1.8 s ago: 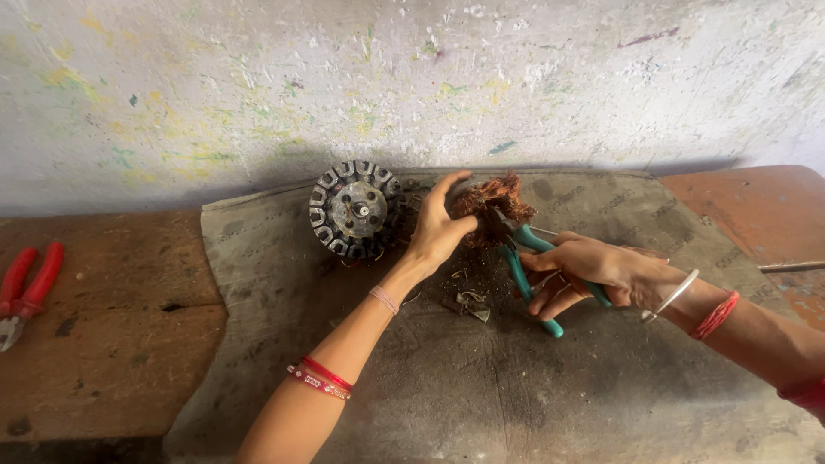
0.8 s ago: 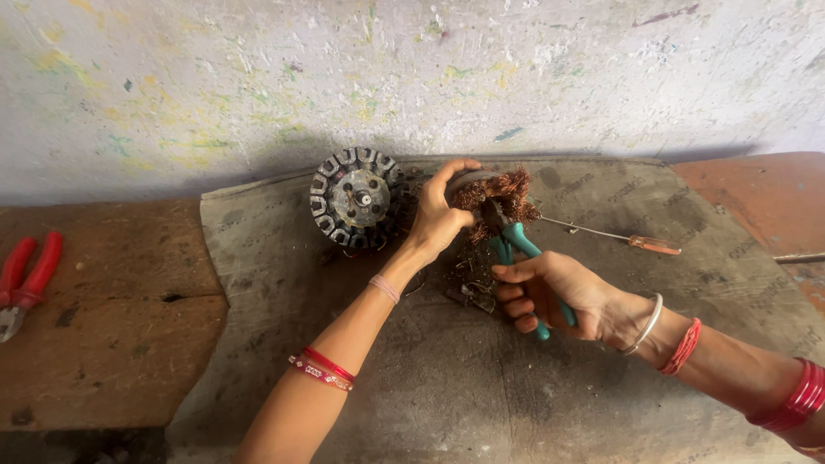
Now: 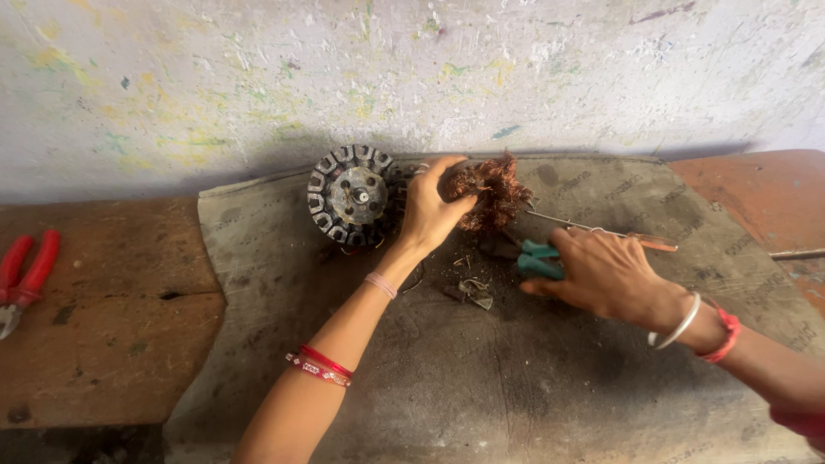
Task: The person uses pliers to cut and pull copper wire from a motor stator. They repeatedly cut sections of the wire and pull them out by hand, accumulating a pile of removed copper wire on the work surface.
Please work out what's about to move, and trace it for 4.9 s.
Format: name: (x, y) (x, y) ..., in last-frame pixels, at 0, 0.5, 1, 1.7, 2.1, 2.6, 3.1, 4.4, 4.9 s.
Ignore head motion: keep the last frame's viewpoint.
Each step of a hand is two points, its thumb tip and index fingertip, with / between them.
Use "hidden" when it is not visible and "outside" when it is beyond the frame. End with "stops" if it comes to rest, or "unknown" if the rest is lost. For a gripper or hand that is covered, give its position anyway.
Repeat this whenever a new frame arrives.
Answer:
teal-handled cutting pliers: (536, 259) (535, 262) (535, 262) (535, 262) (535, 262) (531, 261) (542, 257) (511, 232) (517, 231)
small stator with copper windings: (485, 195) (477, 185) (471, 184) (475, 183) (483, 182) (489, 190) stops
left hand: (471, 201)/(467, 167) (466, 200)/(469, 158) (467, 195)/(469, 158) (469, 195)/(462, 153) (469, 189)/(471, 159) (482, 188)/(479, 180) (480, 192)/(477, 187) (466, 200)/(475, 184) (470, 192)/(478, 182)
right hand: (523, 288)/(565, 262) (484, 198)/(485, 144) (482, 186)/(485, 142) (497, 179)/(489, 135) (492, 193)/(492, 137) (532, 291)/(530, 227) (560, 278)/(542, 259) (514, 249)/(506, 255) (507, 258)/(527, 259)

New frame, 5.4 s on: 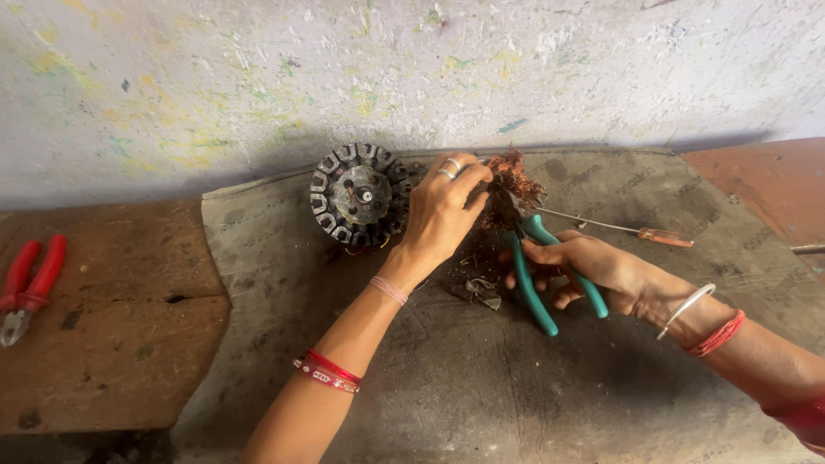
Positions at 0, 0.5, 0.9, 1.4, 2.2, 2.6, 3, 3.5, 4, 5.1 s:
teal-handled cutting pliers: (527, 241) (523, 239) (526, 240) (537, 242) (543, 264) stops
left hand: (483, 193)/(486, 178) (481, 192)/(485, 178) (480, 192)/(485, 178) (465, 187)/(473, 179) (473, 191)/(485, 152) (477, 193)/(476, 174) (464, 168)/(463, 170) (475, 167)/(478, 171) (488, 182)/(482, 159) (486, 199)/(481, 161)
right hand: (526, 243)/(517, 261) (522, 240)/(512, 257) (521, 243)/(516, 265) (531, 268)/(548, 257) (489, 182)/(494, 124) (499, 180)/(502, 131) (535, 177)/(536, 121) (503, 176)/(511, 151) (507, 175)/(494, 170) (503, 201)/(497, 162)

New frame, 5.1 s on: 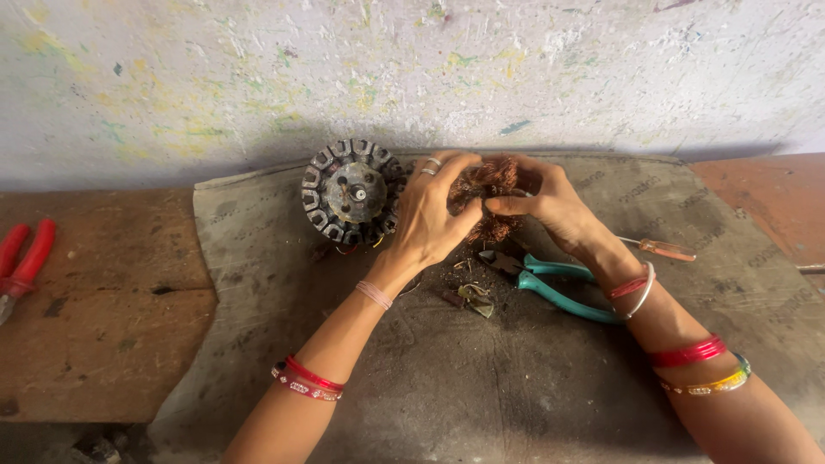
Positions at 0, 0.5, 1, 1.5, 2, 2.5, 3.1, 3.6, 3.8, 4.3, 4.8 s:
teal-handled cutting pliers: (534, 275) (534, 275) (534, 275) (534, 275) (534, 275) (560, 248) (556, 158) (553, 183) (560, 182) (540, 193) (537, 198)
small stator with copper windings: (486, 197) (482, 197) (486, 193) (484, 195) (484, 198) (482, 187) (463, 170) (474, 191) (460, 184) (472, 181) (475, 181)
left hand: (476, 206)/(473, 166) (469, 200)/(465, 156) (478, 207)/(481, 170) (476, 202)/(476, 189) (478, 216)/(482, 161) (490, 205)/(466, 163) (479, 182)/(443, 144) (481, 188)/(463, 160) (455, 170)/(444, 159) (469, 169)/(457, 147) (477, 176)/(463, 149)
right hand: (494, 209)/(491, 168) (489, 202)/(492, 150) (487, 211)/(500, 120) (489, 203)/(506, 113) (547, 268)/(534, 243) (601, 252)/(576, 235) (550, 168)/(557, 162) (548, 195)/(552, 157) (549, 188)/(556, 169) (542, 210)/(537, 166) (536, 217)/(532, 165)

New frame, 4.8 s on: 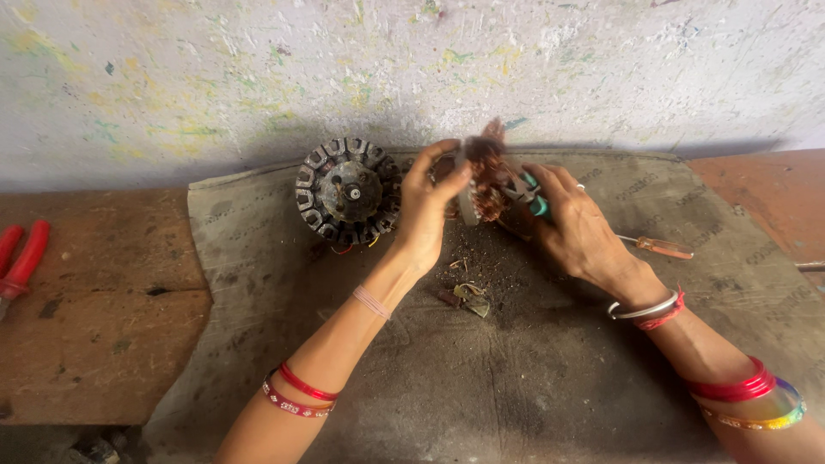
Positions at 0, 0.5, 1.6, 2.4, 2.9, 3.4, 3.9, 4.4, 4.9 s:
teal-handled cutting pliers: (536, 196) (535, 198) (539, 194) (532, 217) (543, 195) (560, 176) (547, 185) (566, 190) (550, 217)
small stator with copper windings: (473, 179) (475, 190) (473, 177) (464, 208) (469, 185) (460, 173) (461, 175) (476, 190) (482, 200)
left hand: (474, 174)/(460, 146) (471, 172)/(468, 159) (490, 189)/(467, 161) (452, 173)/(444, 176) (471, 185)/(439, 157) (481, 196)/(449, 147) (474, 197)/(450, 156) (474, 214)/(472, 175) (480, 228)/(487, 182)
right hand: (536, 215)/(532, 162) (537, 217)/(530, 168) (533, 209)/(538, 167) (538, 224)/(534, 192) (542, 197)/(548, 181) (544, 192)/(561, 144) (546, 211)/(543, 154) (534, 195)/(536, 182) (512, 216)/(509, 186)

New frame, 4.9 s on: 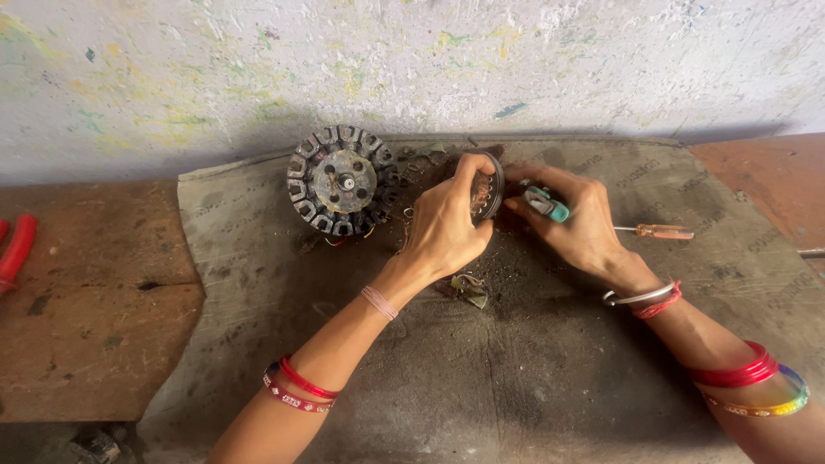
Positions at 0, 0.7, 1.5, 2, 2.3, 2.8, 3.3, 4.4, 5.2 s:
teal-handled cutting pliers: (552, 206) (542, 225) (531, 233) (528, 237) (527, 245) (527, 262) (518, 261) stops
small stator with copper windings: (482, 188) (471, 169) (472, 173) (477, 175) (477, 176) (468, 199) (478, 216) (478, 180) (470, 188)
left hand: (480, 217)/(487, 170) (480, 188)/(441, 149) (493, 200)/(458, 134) (484, 208)/(458, 151) (481, 210)/(454, 152) (458, 171)/(456, 153) (479, 177)/(484, 171) (466, 160)/(468, 167) (450, 147)/(437, 195)
right hand: (513, 205)/(510, 173) (518, 215)/(515, 212) (505, 235)/(501, 165) (522, 238)/(505, 189) (516, 245)/(504, 202) (512, 315)/(498, 202) (489, 230)/(506, 163) (503, 133)/(487, 142) (504, 177)/(496, 114)

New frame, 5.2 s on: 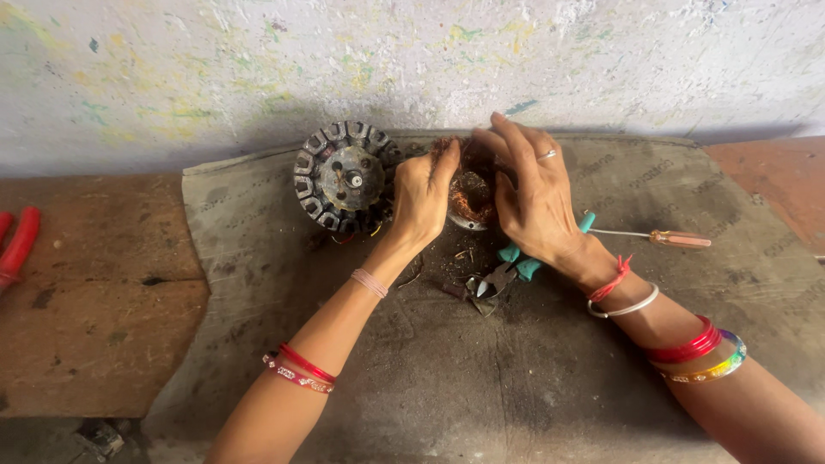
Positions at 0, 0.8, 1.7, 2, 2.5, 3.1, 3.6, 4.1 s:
small stator with copper windings: (473, 187) (473, 190) (477, 186) (475, 187) (480, 185) (484, 184) (489, 184) (492, 184)
left hand: (453, 147)/(440, 194) (454, 147)/(453, 186) (467, 157)/(471, 159) (463, 158)/(452, 197) (470, 165)/(470, 180) (472, 172)/(482, 135) (475, 183)/(479, 140) (475, 201)/(466, 124)
right hand: (506, 176)/(498, 114) (513, 180)/(481, 143) (489, 169)/(493, 152) (481, 182)/(489, 152) (471, 195)/(487, 133) (484, 187)/(484, 145) (496, 180)/(489, 139) (479, 188)/(484, 136)

